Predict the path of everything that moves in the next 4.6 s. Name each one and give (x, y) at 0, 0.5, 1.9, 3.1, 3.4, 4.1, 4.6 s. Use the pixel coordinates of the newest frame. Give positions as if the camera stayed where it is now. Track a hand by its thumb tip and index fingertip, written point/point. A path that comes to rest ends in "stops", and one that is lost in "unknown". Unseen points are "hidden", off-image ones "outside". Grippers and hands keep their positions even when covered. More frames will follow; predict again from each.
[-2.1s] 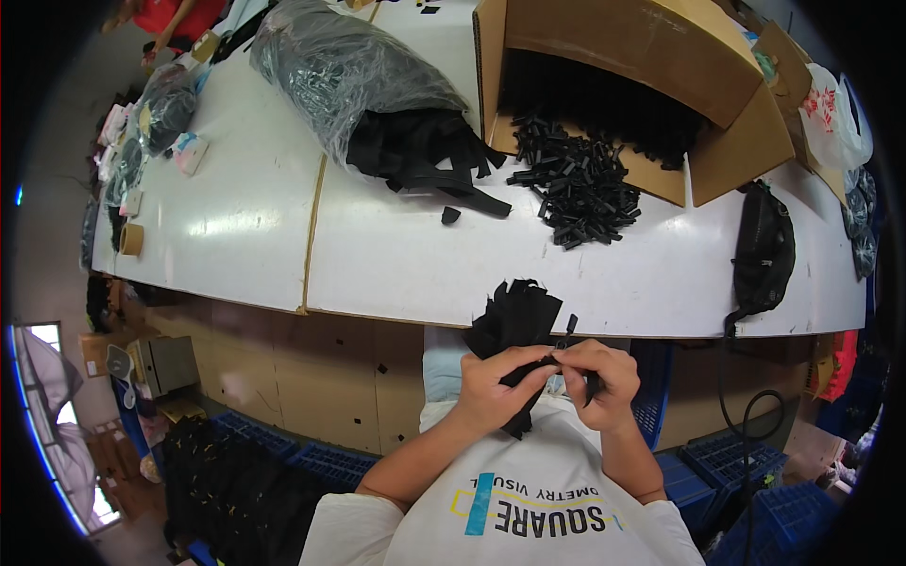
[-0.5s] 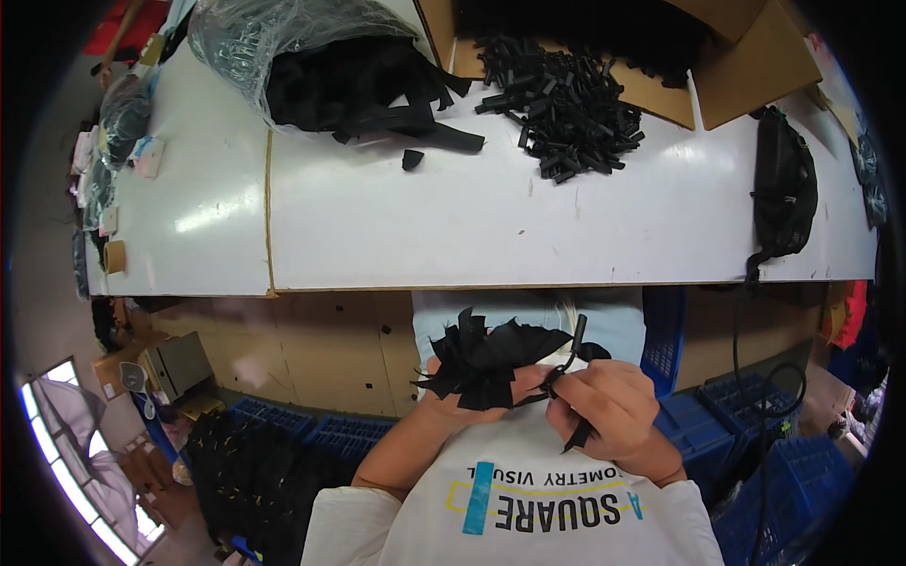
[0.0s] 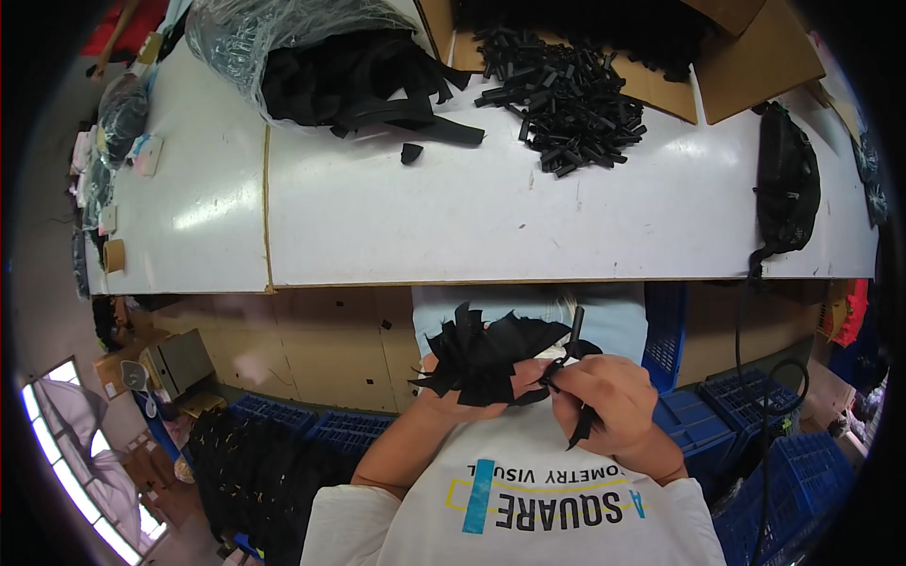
large bundle of black fabric strips: (484, 358) (487, 353) (521, 349) (516, 308) (516, 309) (532, 308) (532, 314)
small bundle of black zipper strips: (586, 420) (589, 421) (596, 411) (611, 376) (605, 390) (599, 403) (633, 378)
left hand: (534, 381)/(542, 345) (541, 382)/(555, 363) (539, 389)/(551, 372) (551, 373)/(553, 352) (553, 372)/(559, 348) (556, 386)/(560, 363) (559, 383)/(559, 370)
right hand: (552, 392)/(561, 370) (554, 390)/(564, 370) (543, 393)/(561, 380) (565, 364)/(574, 358) (565, 372)/(572, 365) (564, 386)/(572, 383) (588, 374)/(598, 363)

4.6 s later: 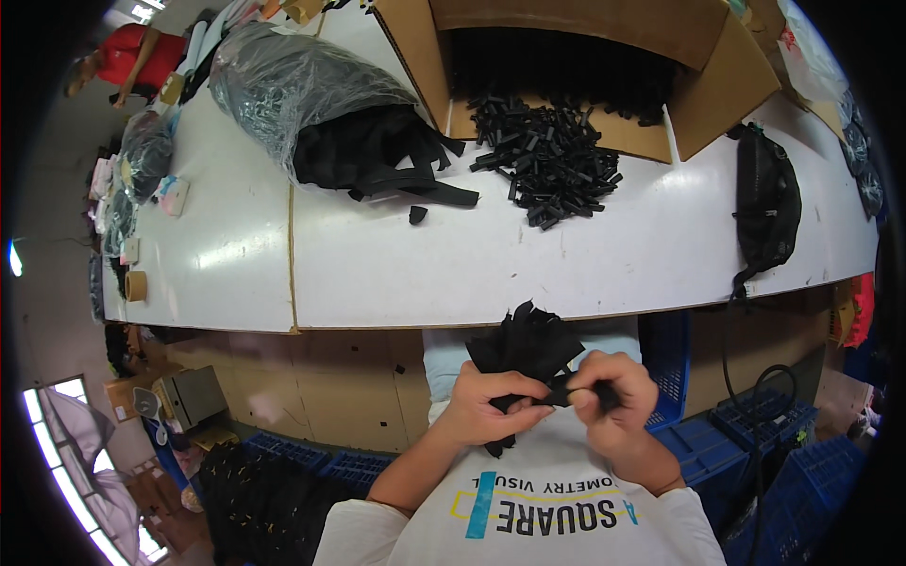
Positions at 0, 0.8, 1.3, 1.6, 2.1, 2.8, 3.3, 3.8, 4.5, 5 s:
large bundle of black fabric strips: (521, 348) (511, 349) (463, 324) (505, 371) (468, 337) (447, 316) (466, 306) (511, 316) (502, 314) (474, 326)
small bundle of black zipper strips: (604, 395) (603, 367) (601, 392) (566, 368) (554, 348) (585, 199) (630, 255) (612, 369) (600, 389) (570, 350)
black zipper slider with pull tab: hidden hidden hidden hidden hidden hidden (582, 227) (577, 259) (567, 311) (563, 330)
left hand: (546, 406)/(545, 395) (537, 391)/(537, 382) (510, 370)/(507, 357) (552, 402)/(544, 394) (515, 363)/(512, 358) (491, 350)/(483, 355) (512, 340)/(514, 326) (545, 357)/(549, 339) (541, 357)/(541, 342) (518, 364)/(519, 351)
right hand: (564, 393)/(573, 384) (569, 355)/(571, 353) (589, 400)/(597, 399) (537, 373)/(538, 387) (527, 340)/(540, 340) (566, 193)/(573, 182) (598, 243)/(602, 242) (568, 350)/(562, 341) (570, 356)/(550, 347) (540, 351)/(533, 339)

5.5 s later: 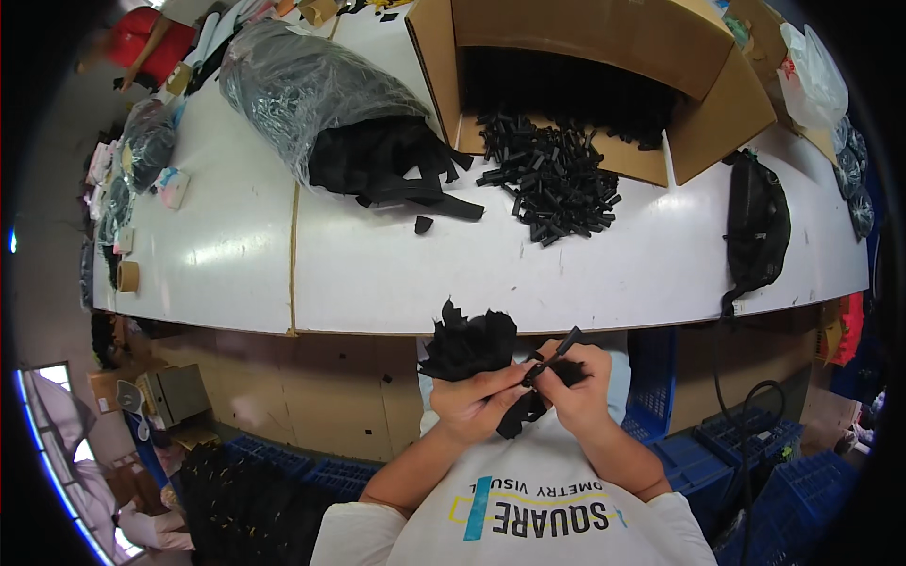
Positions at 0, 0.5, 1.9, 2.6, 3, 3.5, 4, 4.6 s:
large bundle of black fabric strips: (470, 347) (482, 359) (486, 388) (501, 386) (503, 387) (510, 377) (514, 358) (523, 359)
small bundle of black zipper strips: (566, 374) (576, 432) (577, 439) (577, 442) (582, 434) (585, 422) (586, 398) (587, 408)
black zipper slider with pull tab: (559, 350) (572, 375) (571, 370) hidden hidden hidden hidden hidden
left hand: (518, 378)/(519, 369) (530, 400)/(532, 385) (513, 405)/(517, 390) (526, 411)/(536, 397) (528, 414)/(536, 403) (538, 414)/(542, 402) (535, 404)/(541, 391) (536, 407)/(537, 390)
right hand: (531, 372)/(534, 366) (542, 407)/(547, 392) (548, 412)/(554, 394) (533, 424)/(544, 403) (539, 417)/(547, 403) (543, 412)/(550, 400) (542, 404)/(554, 395) (544, 400)/(551, 392)

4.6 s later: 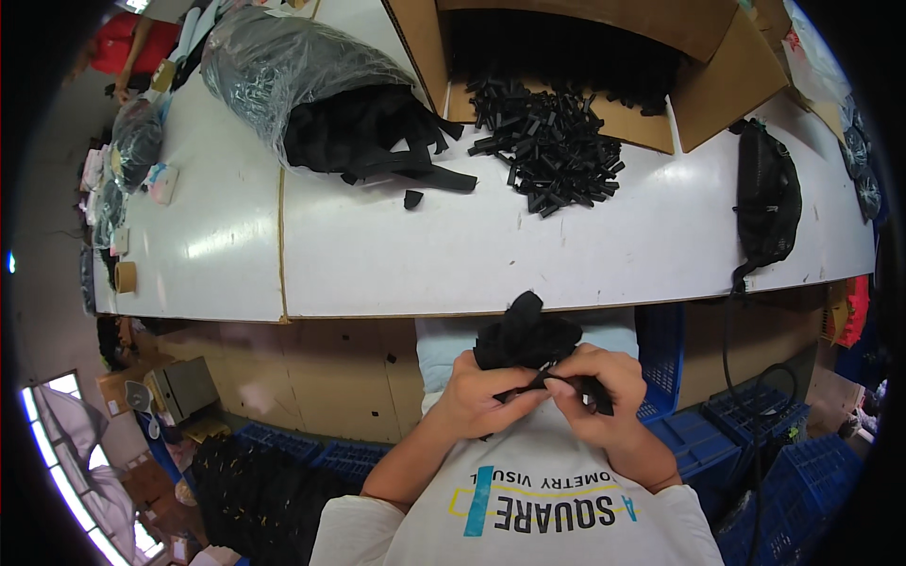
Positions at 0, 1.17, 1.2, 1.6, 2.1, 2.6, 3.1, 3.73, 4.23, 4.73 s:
large bundle of black fabric strips: (524, 340) (533, 344) (531, 342) (519, 344) (418, 318) (505, 365) (459, 327) (412, 320) (434, 308) (475, 298)
small bundle of black zipper strips: (593, 393) (638, 402) (643, 402) (600, 352) (677, 345) (576, 384) (553, 349) (616, 222) (628, 235) (690, 287)
black zipper slider with pull tab: hidden hidden hidden hidden hidden hidden hidden hidden (584, 225) (639, 263)
left hand: (539, 391)/(539, 373) (550, 395)/(557, 380) (550, 394)/(556, 379) (548, 392)/(553, 385) (456, 344)/(465, 336) (541, 401)/(530, 387) (514, 358)/(510, 354) (465, 339)/(458, 338) (483, 334)/(483, 335) (528, 324)/(534, 312)
right hand: (546, 385)/(553, 376) (623, 380)/(604, 382) (633, 376)/(608, 376) (564, 341)/(565, 336) (716, 360)/(700, 345) (541, 377)/(548, 389) (524, 341)/(537, 351) (540, 194)/(536, 181) (583, 224)/(599, 221) (666, 256)/(670, 253)

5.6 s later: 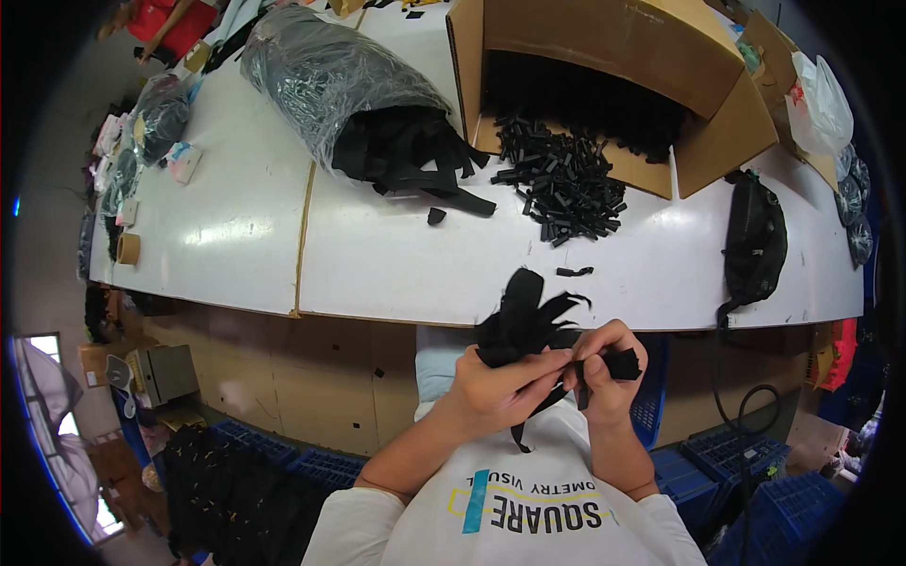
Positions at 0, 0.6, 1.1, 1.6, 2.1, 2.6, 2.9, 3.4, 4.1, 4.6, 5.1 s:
large bundle of black fabric strips: (518, 324) (523, 337) (490, 341) (466, 328) (482, 337) (483, 344) (489, 346) (506, 336) (508, 353) stops
small bundle of black zipper strips: (616, 365) (600, 369) (589, 351) (594, 387) (590, 414) (577, 418) (579, 415) (590, 399) (587, 418) stops
left hand: (547, 362)/(562, 354) (543, 367)/(559, 351) (532, 367)/(546, 358) (520, 361)/(528, 359) (534, 374)/(546, 370) (530, 381)/(539, 373) (524, 390)/(526, 370) (546, 383)/(549, 373) (533, 392)/(547, 379) stops
right hand: (594, 359)/(585, 352) (565, 361)/(574, 358) (558, 348)/(558, 336) (554, 368)/(558, 361) (556, 390)/(563, 376) (549, 395)/(561, 377) (559, 389)/(559, 383) (556, 384)/(566, 377) (542, 398)/(561, 388) stops

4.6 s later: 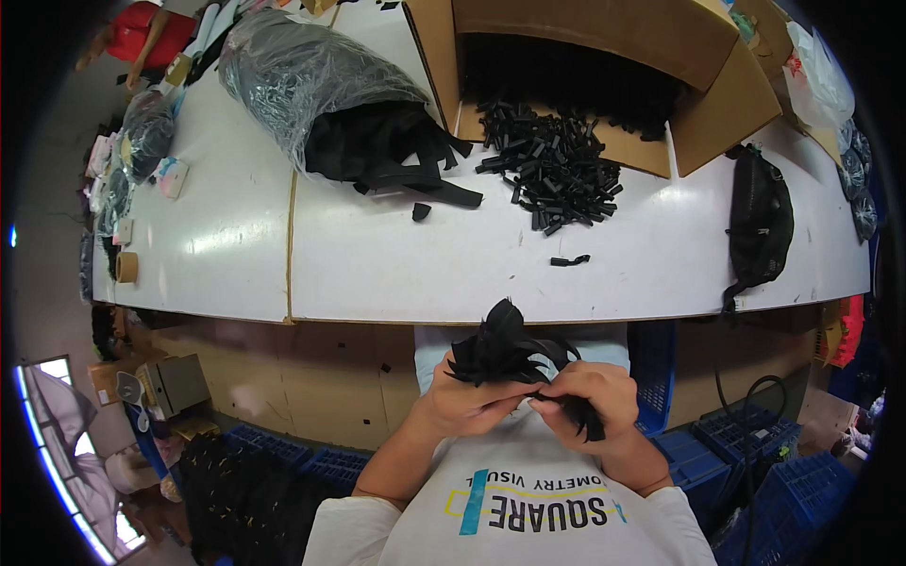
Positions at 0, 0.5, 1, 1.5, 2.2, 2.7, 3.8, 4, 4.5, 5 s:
large bundle of black fabric strips: (498, 351) (505, 351) (501, 347) (501, 334) (497, 342) (487, 355) (502, 348) (501, 345) (522, 361) (497, 363)
small bundle of black zipper strips: (582, 415) (583, 418) (578, 403) (587, 392) (580, 401) (579, 415) (585, 384) (585, 384) (583, 401) (584, 428)
left hand: (524, 391)/(539, 383) (527, 396)/(541, 384) (526, 392)/(536, 382) (528, 387)/(532, 375) (532, 387)/(537, 376) (524, 390)/(536, 377) (524, 389)/(532, 378) (525, 392)/(532, 379) (517, 396)/(528, 389) (526, 412)/(543, 391)

